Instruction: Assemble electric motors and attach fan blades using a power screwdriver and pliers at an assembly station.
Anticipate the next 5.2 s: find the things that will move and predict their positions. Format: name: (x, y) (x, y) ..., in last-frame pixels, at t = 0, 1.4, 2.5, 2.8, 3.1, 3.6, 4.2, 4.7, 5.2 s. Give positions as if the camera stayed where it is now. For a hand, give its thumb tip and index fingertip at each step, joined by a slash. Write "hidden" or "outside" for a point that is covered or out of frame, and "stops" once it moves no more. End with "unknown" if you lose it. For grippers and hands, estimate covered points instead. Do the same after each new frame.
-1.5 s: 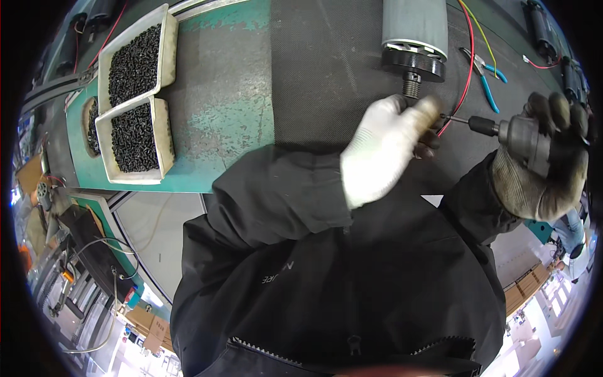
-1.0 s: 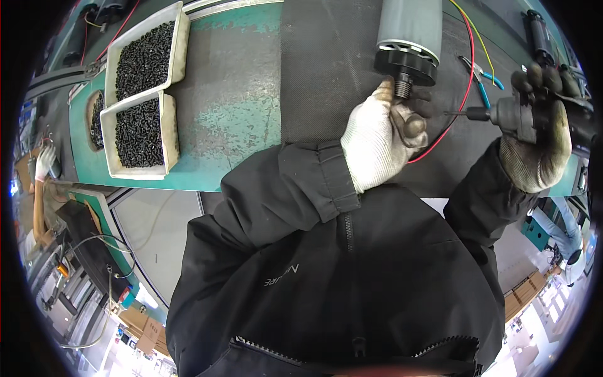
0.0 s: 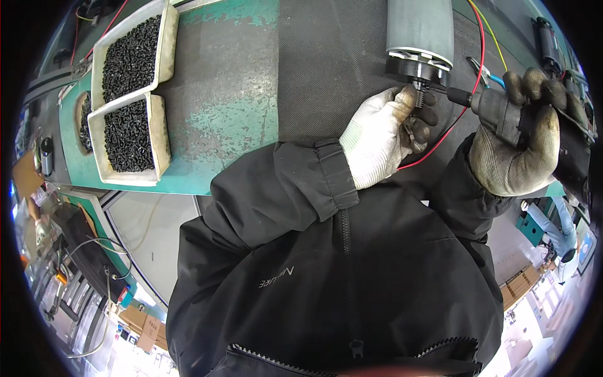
grey and black power screwdriver: (516, 121) (533, 150) (535, 143) (543, 171) (560, 219) (542, 201) (520, 124) (513, 117) (578, 138)
grey cylindrical electric motor: (420, 26) (418, 13) (418, 13) (418, 13) (418, 13) (418, 13) (419, 25) (415, 17) (419, 7)
left hand: (408, 88)/(425, 99) (137, 107)/(123, 104) (107, 130)/(100, 120) (160, 205)/(170, 152) (391, 133)/(429, 131) (411, 145)/(419, 146) (401, 89)/(419, 101) (409, 90)/(423, 100) (88, 146)/(89, 133)
right hand: (537, 122)/(566, 102) (546, 142)/(550, 127) (540, 127)/(546, 109) (577, 175)/(586, 136) unknown

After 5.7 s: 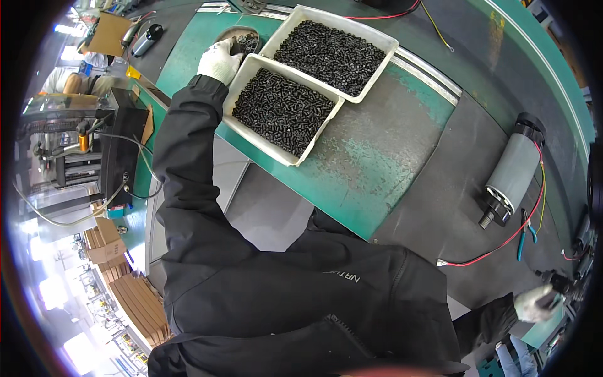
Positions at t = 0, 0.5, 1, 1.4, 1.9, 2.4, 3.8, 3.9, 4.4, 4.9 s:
grey and black power screwdriver: (561, 284) (568, 259) stops
blue-handled pliers: (525, 228) (526, 229) (534, 249) (556, 284) (547, 241) (546, 242) (562, 290) (567, 275) (558, 281) (530, 229)
grey cylindrical electric motor: (514, 168) (514, 168) (514, 168) (514, 168) (514, 168) (514, 168) (549, 227) (548, 242) (536, 254) (510, 253)
left hand: (239, 53)/(233, 48) (218, 43)/(221, 40) (218, 43)/(220, 40) (209, 48)/(211, 47) (526, 186)/(525, 181) (526, 182)/(528, 190) (527, 261)/(575, 177) (517, 284)/(578, 204) (502, 292)/(554, 250) (510, 298)/(564, 239)
right hand: (552, 282)/(558, 296) (526, 241)/(540, 231) (530, 256)/(538, 247) (553, 293)/(561, 268) (533, 240)/(562, 212) (538, 248)/(565, 220) (548, 292)/(565, 255) (556, 297)/(573, 254) (565, 295)/(576, 253) (482, 247)/(489, 231)

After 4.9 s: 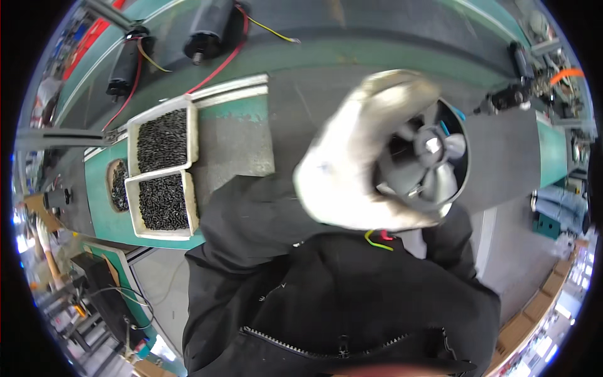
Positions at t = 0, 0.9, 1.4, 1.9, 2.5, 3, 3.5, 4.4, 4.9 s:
grey and black power screwdriver: (507, 98) (507, 98) (507, 98) (507, 98) (504, 86) (471, 160) (436, 178) (396, 128) (389, 127)
grey cylindrical electric motor: (422, 156) (400, 9) stops
grey cylindrical electric motor: (210, 26) (211, 24) (268, 53) (301, 98) (301, 98) (301, 98) (301, 98) (308, 108) (314, 107)
left hand: (425, 208)/(423, 97) (282, 247)/(287, 233) (314, 184)/(292, 161) (175, 152)/(166, 145) (151, 133)/(144, 130) (282, 183)/(309, 177) (303, 182)/(322, 181) (307, 156)/(319, 161) (318, 153)/(328, 156)
right hand: (405, 169)/(402, 150) (216, 39)/(217, 47) (333, 79)/(348, 72) (467, 135)/(458, 126) (491, 86)/(488, 68) (529, 200)/(549, 147) (487, 203)/(477, 155) (419, 111)/(410, 77) (403, 105)/(393, 70)

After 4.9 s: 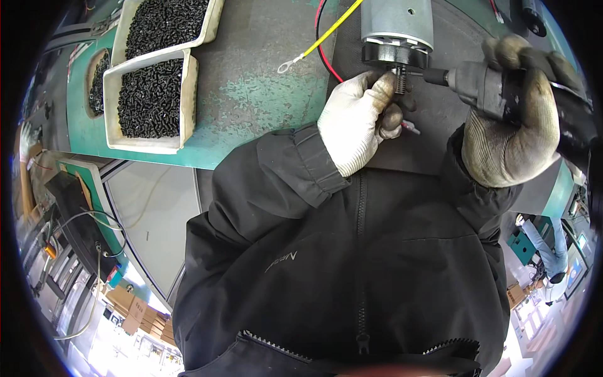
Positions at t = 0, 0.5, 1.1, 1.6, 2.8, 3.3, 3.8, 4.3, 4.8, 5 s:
grey and black power screwdriver: (499, 92) (551, 130) (524, 143) (547, 198) (499, 96) (487, 85) (566, 163) (569, 180) (575, 148) (575, 148)
blue-handled pliers: (510, 99) (510, 99) (510, 99) (510, 99) (510, 99) (510, 99) (510, 99) (510, 99) (534, 117) (532, 85)
grey cylindrical electric motor: (397, 21) outside (394, 8) (394, 8) (401, 16) (397, 16) (409, 0) stops
left hand: (389, 76)/(400, 85) (394, 96)/(378, 90) (124, 95)/(115, 91) (382, 169)/(401, 144) (408, 89)/(413, 94) (409, 84)/(410, 100) (107, 108)/(107, 101) (93, 88)/(93, 87) (81, 103)/(84, 97) (72, 112)/(74, 109)
right hand: (538, 87)/(536, 46) (579, 138)/(573, 108) (546, 139)/(544, 118) unknown

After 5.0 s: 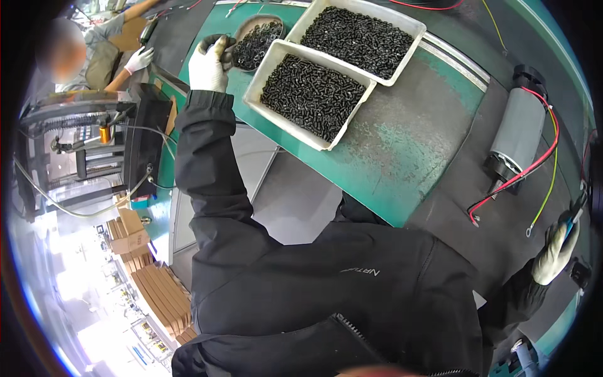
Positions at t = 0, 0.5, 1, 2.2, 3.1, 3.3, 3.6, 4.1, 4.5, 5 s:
blue-handled pliers: (573, 217) (566, 192) (572, 195) hidden hidden (585, 245) (566, 199) stops
grey cylindrical electric motor: (519, 127) (519, 127) (519, 127) (539, 137) (558, 212) (553, 216) (517, 215) (576, 109) hidden hidden
grey cylindrical electric motor: hidden hidden hidden (484, 2) (484, 2) (484, 2) (484, 2) (484, 2) outside (513, 45)
left hand: (223, 39)/(224, 38) (532, 111)/(541, 111) (553, 131)/(565, 128) (548, 70)/(534, 53) (533, 261)/(588, 209) (534, 279)/(579, 240) (518, 288)/(564, 233) (447, 253)/(463, 242) (362, 191)/(372, 193) (510, 150)/(507, 111)
right hand: (564, 227)/(572, 214) (556, 212)/(582, 173) (564, 208)/(591, 173) (578, 142)/(581, 125) unknown

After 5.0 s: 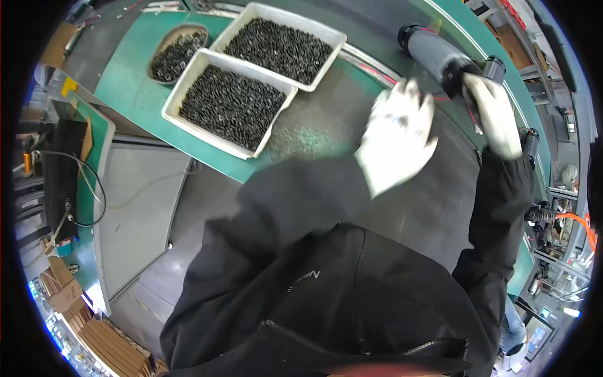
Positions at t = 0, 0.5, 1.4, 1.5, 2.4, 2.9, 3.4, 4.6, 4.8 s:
grey and black power screwdriver: (539, 215) (539, 215) (511, 231) (505, 226) (491, 211) (483, 185) (473, 183) (504, 195) (491, 205)
grey cylindrical electric motor: (437, 57) (427, 117) (427, 117) (427, 117) (427, 117) (421, 124) (424, 126) (431, 112) (430, 117)
left hand: (431, 141)/(427, 109) (347, 123)/(341, 106) (340, 55)/(339, 45) (401, 122)/(410, 101) (422, 186)/(421, 209) (402, 162)/(418, 177) (404, 163)/(415, 175) (415, 180)/(406, 173) (371, 142)/(360, 135)
right hand: (470, 80)/(474, 97) (432, 194)/(424, 179) (524, 243)/(536, 215) (532, 243)/(540, 215) (526, 219)/(537, 200) (514, 186)/(514, 161) (501, 188)/(509, 163) (539, 203)/(541, 179) (518, 207)/(516, 190)

